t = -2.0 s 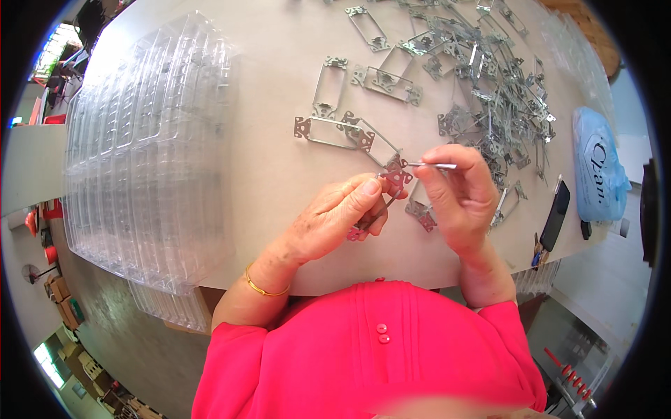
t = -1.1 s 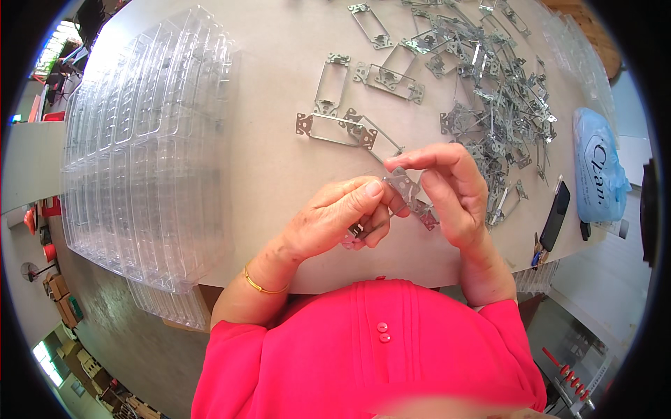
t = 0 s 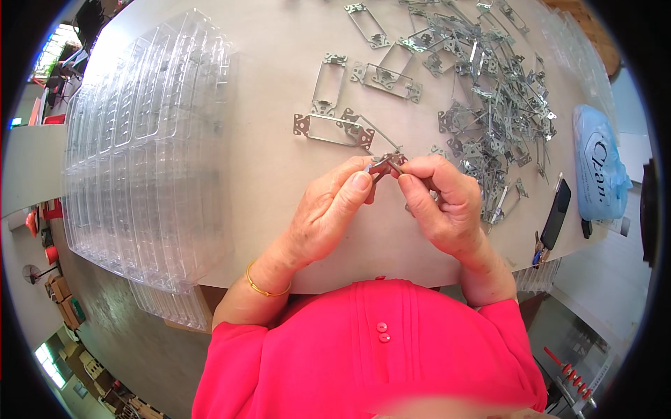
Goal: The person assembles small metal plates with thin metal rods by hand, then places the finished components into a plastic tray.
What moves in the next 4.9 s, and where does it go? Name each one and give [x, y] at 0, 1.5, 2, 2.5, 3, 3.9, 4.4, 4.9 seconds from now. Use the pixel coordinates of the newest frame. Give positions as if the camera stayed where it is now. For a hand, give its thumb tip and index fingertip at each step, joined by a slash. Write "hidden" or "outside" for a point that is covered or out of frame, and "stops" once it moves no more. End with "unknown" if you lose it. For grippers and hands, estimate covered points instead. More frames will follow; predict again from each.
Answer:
thin metal rod: [399, 171] [412, 165] [414, 162] [403, 181] [386, 191] [332, 231] [328, 234] [323, 234]
rectangular metal frame plate: [375, 178] [343, 202] [349, 205] [347, 218] [196, 281] [51, 141] [86, 120] [93, 117]
left hand: [365, 175]/[390, 170] [355, 216]/[349, 187] [294, 222]/[299, 206] [335, 243]/[332, 238] [202, 304]/[187, 302] [54, 155]/[57, 155] [86, 133]/[87, 133] [98, 128]/[97, 129]
right hand: [404, 182]/[406, 178] [422, 180]/[420, 181] [418, 174]/[419, 178] [409, 185]/[412, 190] [393, 195]/[397, 196] [337, 238]/[342, 237] [334, 241]/[339, 239] [330, 242]/[336, 239]

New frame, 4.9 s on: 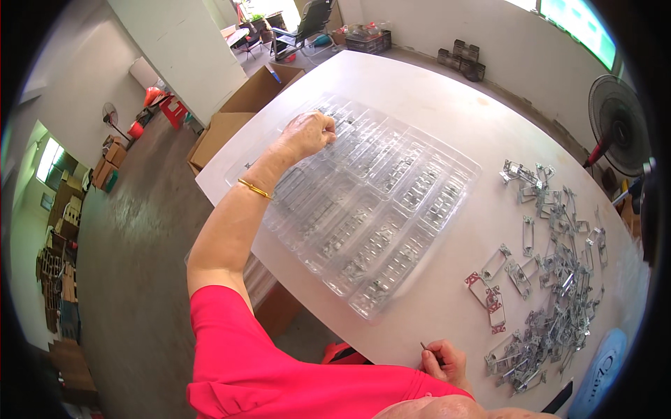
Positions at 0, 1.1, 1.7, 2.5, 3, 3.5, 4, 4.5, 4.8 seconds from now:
thin metal rod: [424, 347] [434, 365] [493, 320] [516, 311] [520, 313] [520, 329] [520, 321] [504, 323] [516, 322]
rectangular metal frame plate: [481, 292] [481, 292] [474, 296] [484, 323] [490, 319] [492, 320] [487, 323] [469, 336] [466, 334]
left hand: [334, 138]/[330, 136] [456, 328]/[468, 320] [470, 282]/[473, 278] [476, 312]/[475, 317] [474, 303]/[481, 307] [475, 311]/[482, 300] [476, 315]/[476, 310] [480, 332]/[481, 327] [478, 336]/[478, 325]
right hand: [424, 354]/[429, 354] [435, 372]/[440, 367] [496, 329]/[498, 327] [515, 321]/[516, 320] [517, 321]/[519, 317] [517, 334]/[523, 329] [515, 329]/[521, 323] [501, 331]/[507, 324] [511, 328]/[516, 322]

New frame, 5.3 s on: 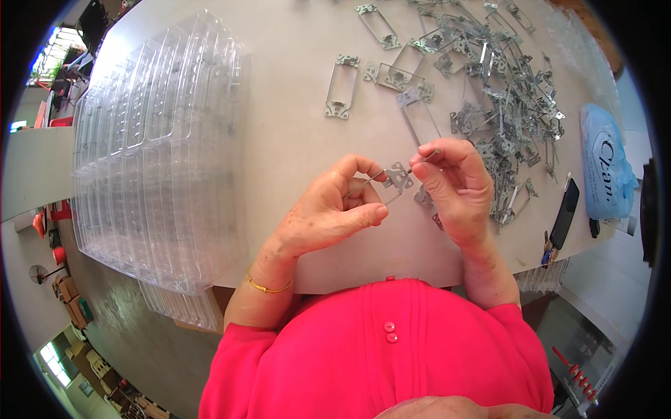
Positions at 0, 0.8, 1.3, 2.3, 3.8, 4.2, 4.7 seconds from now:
thin metal rod: [424, 158] [413, 170] [412, 173] [421, 165] [412, 181] [428, 156] [411, 178]
rectangular metal frame plate: [375, 196] [373, 197] [374, 198] [366, 195] [368, 188] [359, 179] [368, 184]
left hand: [389, 210]/[383, 180] [388, 217]/[383, 185] [384, 218]/[384, 186] [376, 223]/[378, 181] [379, 210]/[374, 172] [376, 201]/[369, 166] [379, 202]/[376, 171]
right hand: [418, 173]/[425, 154] [409, 174]/[417, 164] [409, 183]/[412, 168] [419, 169]/[418, 163] [408, 187]/[414, 171] [420, 164]/[423, 151] [408, 181]/[419, 174]

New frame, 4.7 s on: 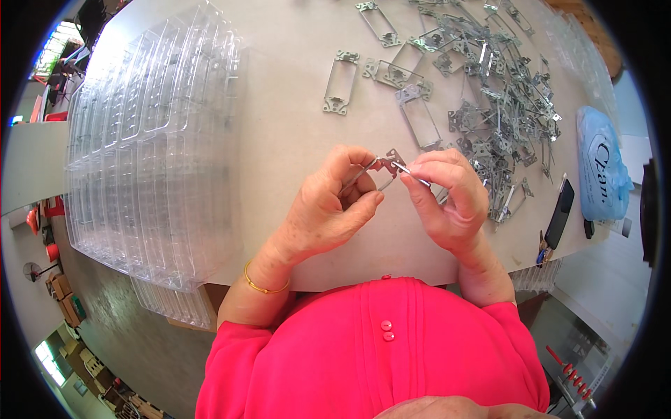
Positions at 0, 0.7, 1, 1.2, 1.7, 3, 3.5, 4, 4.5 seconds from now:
thin metal rod: [411, 174] [423, 177] [414, 177] [419, 175] [407, 188] [417, 182] [410, 173] [432, 166] [413, 176]
rectangular metal frame plate: [367, 180] [373, 188] [369, 196] [367, 190] [357, 174] [376, 196] [370, 199] [375, 202] [378, 204]
left hand: [378, 199]/[375, 167] [377, 204]/[378, 174] [384, 221]/[380, 169] [368, 237]/[378, 155] [361, 197]/[367, 148] [377, 183]/[393, 191] [367, 178]/[389, 194] [379, 183]/[393, 200] [384, 188]/[395, 201]
right hand: [407, 178]/[419, 170] [413, 181]/[426, 173] [406, 186]/[413, 175] [413, 183]/[422, 173] [405, 192]/[414, 179] [407, 177]/[420, 174] [408, 176]/[412, 164] [425, 171]/[432, 160] [410, 178]/[418, 170]

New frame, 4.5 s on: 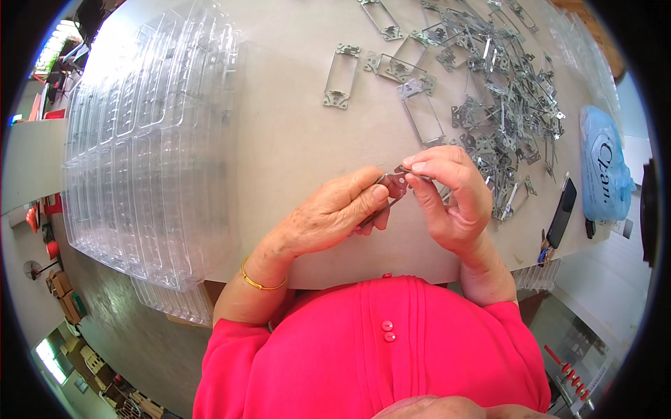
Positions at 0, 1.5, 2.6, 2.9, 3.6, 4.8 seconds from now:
thin metal rod: [415, 173] [399, 166] [406, 177] [415, 182] [423, 161] [437, 150]
rectangular metal frame plate: [379, 201] [375, 173] [384, 189] [385, 187] [358, 161] [374, 221]
left hand: [386, 185]/[397, 198] [375, 173]/[386, 173] [384, 187]/[393, 187] [379, 182]/[394, 185] [359, 169]/[361, 143] [349, 231]/[339, 232]
right hand: [413, 175]/[421, 167] [406, 175]/[412, 171] [409, 178]/[416, 170] [416, 180]/[429, 174] [421, 164]/[432, 157] [436, 160]/[439, 152]

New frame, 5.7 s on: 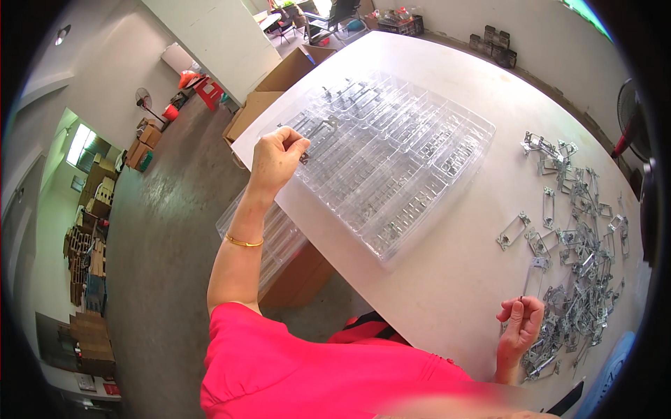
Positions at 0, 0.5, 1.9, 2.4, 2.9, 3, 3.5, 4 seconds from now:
rectangular metal frame plate: [513, 231] [513, 231] [513, 231] [512, 209] [490, 275] [486, 285] [508, 287] [510, 289]
left hand: [307, 140]/[304, 144] [317, 147]/[312, 152] [471, 282]/[481, 280] [521, 220]/[527, 209] [483, 255]/[486, 253] [479, 263]/[480, 263] [499, 270]/[496, 270] [500, 275]/[494, 274]
right hand: [520, 304]/[521, 301] [518, 304]/[519, 300] [523, 306]/[529, 290] [528, 307]/[533, 297] [526, 306]/[530, 298] [527, 305]/[530, 299] [529, 306]/[533, 298] [528, 308]/[535, 302]

